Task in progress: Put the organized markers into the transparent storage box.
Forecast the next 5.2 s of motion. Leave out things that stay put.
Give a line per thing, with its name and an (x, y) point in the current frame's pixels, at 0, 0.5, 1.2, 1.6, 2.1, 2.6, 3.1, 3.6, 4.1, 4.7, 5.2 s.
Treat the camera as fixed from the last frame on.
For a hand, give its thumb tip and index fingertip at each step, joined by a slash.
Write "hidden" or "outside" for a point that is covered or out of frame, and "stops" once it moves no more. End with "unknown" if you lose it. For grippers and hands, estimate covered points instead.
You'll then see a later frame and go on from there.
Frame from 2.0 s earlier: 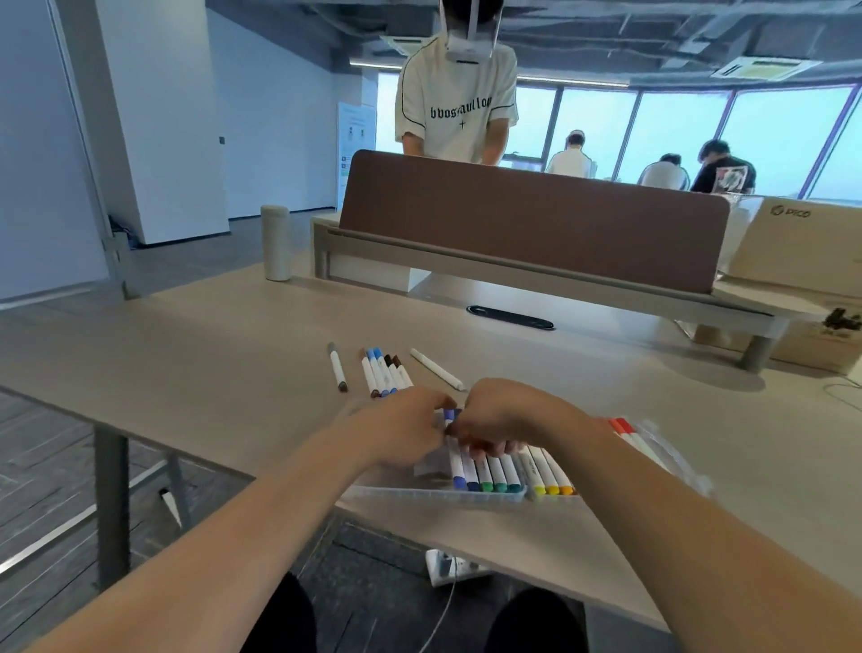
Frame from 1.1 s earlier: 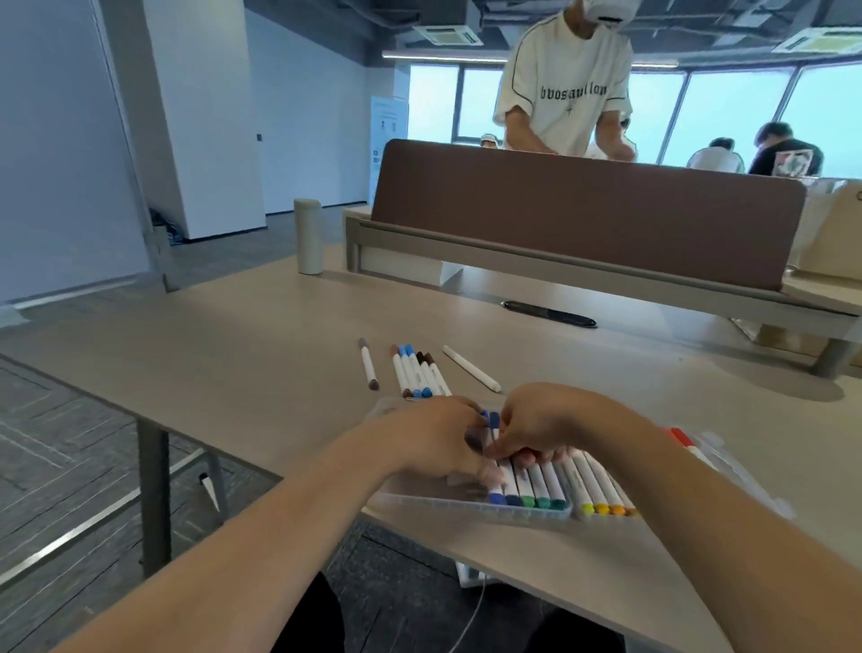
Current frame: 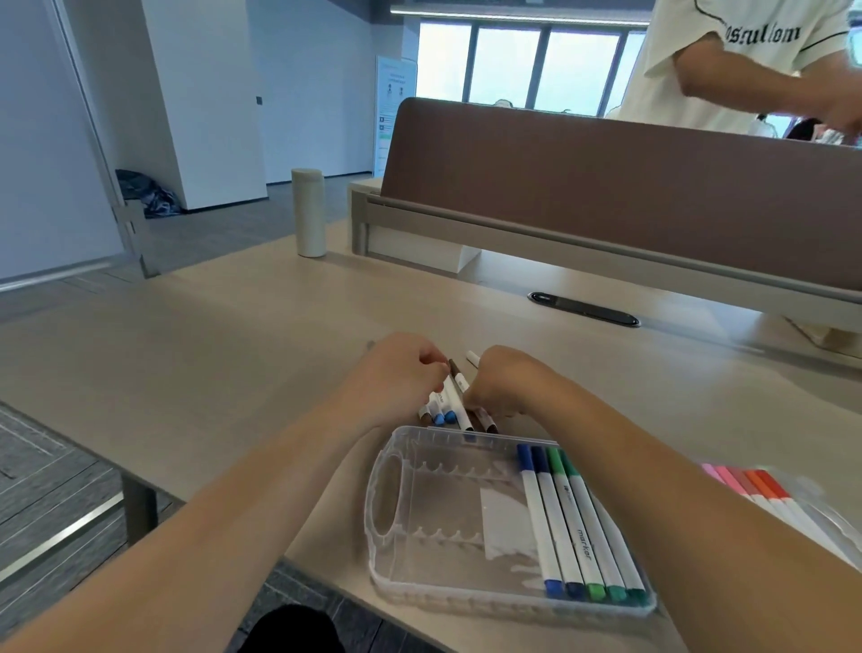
medium blue capped marker: (444, 403) (444, 403) (444, 403) (444, 403) (436, 387) (461, 391) (531, 541) (531, 532) (523, 523) stops
light blue capped marker: (435, 407) (435, 407) (435, 407) (435, 407) (435, 407) (435, 407) (435, 407) (435, 407) (435, 407) (418, 389) (446, 403)
dark brown capped marker: (470, 396) (513, 411) (477, 393) (477, 407) stops
left hand: (439, 360)/(450, 378) (459, 388)/(474, 394) (427, 352)/(444, 359) (402, 347)/(423, 352) (393, 344)/(413, 352) (408, 363)/(425, 366) (523, 509)/(516, 502) (550, 580)/(509, 514) (497, 433)/(495, 428) (365, 345)/(379, 357) (400, 376)/(410, 387)
right hand: (473, 400)/(486, 402) (502, 408)/(520, 430) (469, 397)/(482, 398) (444, 375)/(453, 379) (445, 376)/(451, 380) (456, 380)/(471, 395) (537, 501)/(561, 538) (521, 508)/(567, 538) (511, 465)/(545, 496) (430, 384)/(435, 392) (446, 399)/(461, 421)

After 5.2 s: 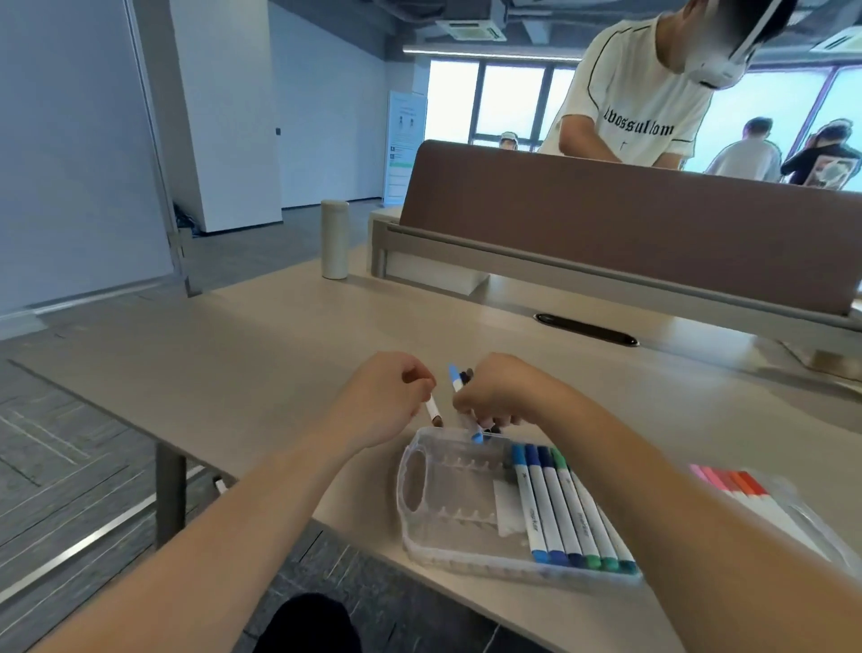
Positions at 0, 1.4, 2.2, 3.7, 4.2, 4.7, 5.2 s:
light blue capped marker: (466, 404) (513, 505) stops
dark brown capped marker: (494, 406) (494, 406) (487, 405) (500, 507) stops
light brown capped marker: (432, 409) (432, 409) (432, 409) (432, 409) (438, 388) (491, 510) (488, 508)
left hand: (425, 381)/(434, 391) (483, 415)/(501, 421) (454, 384)/(468, 384) (424, 376)/(431, 389) (415, 377)/(421, 389) (467, 462)/(489, 435) (504, 519)/(497, 488)
right hand: (465, 403)/(478, 421) (515, 433)/(529, 450) (480, 400)/(494, 413) (454, 405)/(469, 409) (440, 392)/(449, 395) (491, 491)/(510, 514) (495, 476)/(528, 502)

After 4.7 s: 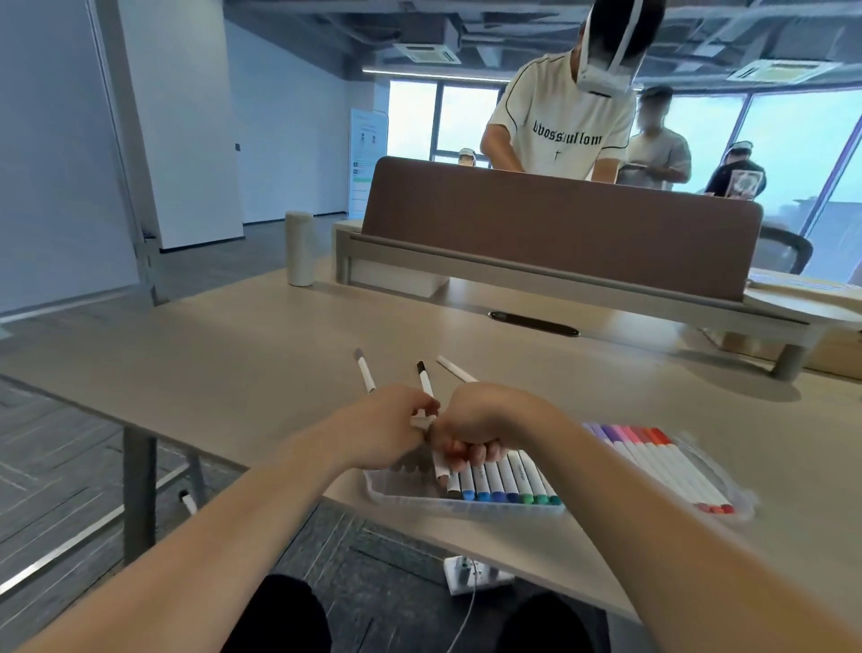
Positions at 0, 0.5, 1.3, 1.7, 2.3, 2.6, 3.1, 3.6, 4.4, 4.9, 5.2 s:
gray capped marker: (365, 372) (365, 372) (364, 367) (363, 366) (410, 399) (429, 456) (425, 465) stops
all-white marker: (457, 370) (457, 370) (457, 370) (457, 370) (457, 370) (457, 370) (457, 370) (457, 370) (464, 373) (421, 447) (411, 459)
left hand: (421, 427)/(441, 407) (453, 472)/(449, 451) (401, 363)/(410, 371) (340, 349)/(350, 357) (388, 393)/(396, 376) (403, 432)/(421, 433) (442, 465)/(438, 448) (440, 393)/(438, 384) (446, 365)/(450, 363) (402, 421)/(420, 414) (424, 461)/(413, 448)
right hand: (442, 450)/(457, 465) (446, 440)/(472, 455) (418, 399)/(440, 416) (361, 376)/(379, 373) (408, 395)/(420, 415) (392, 420)/(434, 451) (426, 443)/(451, 456) (438, 413)/(456, 427) (463, 379)/(474, 378) (399, 422)/(433, 450) (410, 441)/(433, 453)

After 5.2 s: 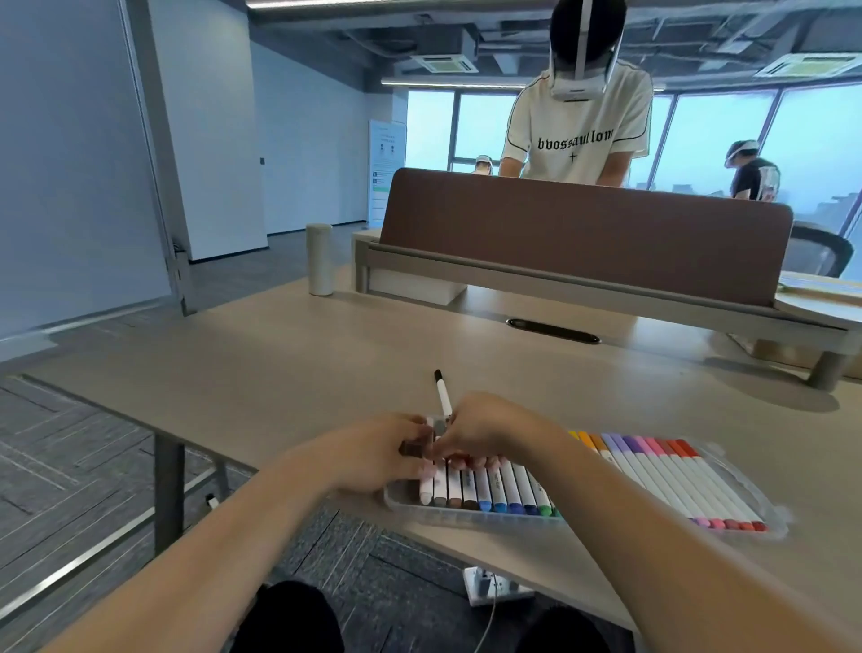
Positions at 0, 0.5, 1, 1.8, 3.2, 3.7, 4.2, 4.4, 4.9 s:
transparent marker storage case: (543, 491) (543, 491) (543, 491) (543, 491) (539, 477) (558, 474) (595, 486) (565, 462) (467, 443)
black capped marker: (443, 394) (443, 394) (443, 393) (414, 462) (419, 446) stops
left hand: (440, 470)/(429, 458) (427, 423)/(427, 420) (417, 372)/(423, 380) (396, 440)/(405, 435) (667, 480)/(646, 452) (734, 522)/(684, 504) (732, 389)/(671, 370) (625, 347)/(598, 344) (412, 364)/(412, 379)
right hand: (426, 450)/(449, 463) (429, 451)/(453, 461) (435, 396)/(453, 393) (407, 440)/(432, 462) (687, 438)/(686, 442) (730, 461)/(744, 476) (772, 301)/(735, 327) (668, 287)/(638, 302) (480, 354)/(484, 377)

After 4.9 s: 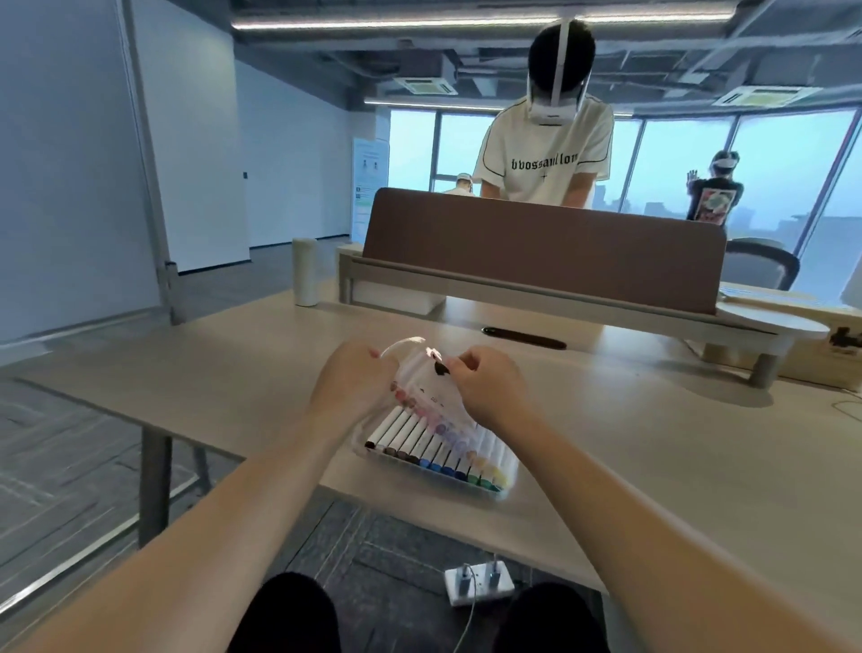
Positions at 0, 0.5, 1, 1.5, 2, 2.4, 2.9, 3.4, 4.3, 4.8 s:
transparent marker storage case: (438, 431) (434, 449) (424, 436) (381, 366) (382, 362) (381, 365) (383, 369) (275, 366) outside outside
left hand: (390, 362)/(390, 376) (363, 413)/(351, 432) (352, 374)/(348, 392) (370, 273)/(353, 298) (359, 271)/(361, 296) (349, 285)/(357, 304) (341, 271)/(362, 303) (189, 274)/(238, 324) outside outside
right hand: (450, 354)/(453, 375) (404, 397)/(420, 398) (396, 370)/(418, 390) (414, 293)/(417, 311) (440, 280)/(417, 304) (426, 302)/(423, 316) (434, 284)/(419, 315) (318, 269)/(335, 296) (8, 266)/(3, 296) outside

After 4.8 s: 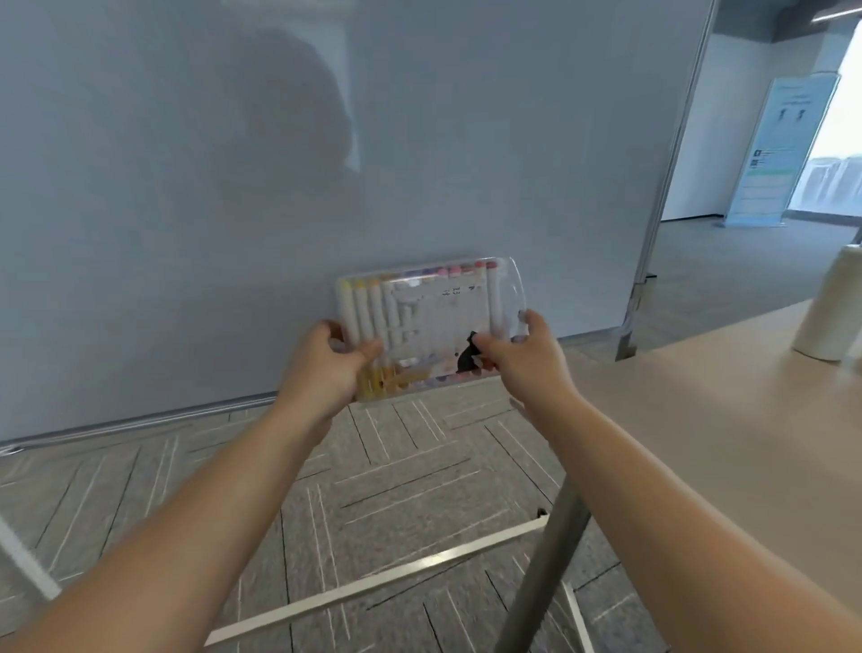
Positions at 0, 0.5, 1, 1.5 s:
transparent marker storage case: (431, 327) (421, 340) stops
left hand: (379, 336)/(360, 331) (377, 350)/(367, 348) (374, 353)/(363, 352) (367, 352)/(363, 357)
right hand: (476, 332)/(515, 310) (465, 345)/(492, 323) (467, 353)/(487, 335) (466, 355)/(491, 342)

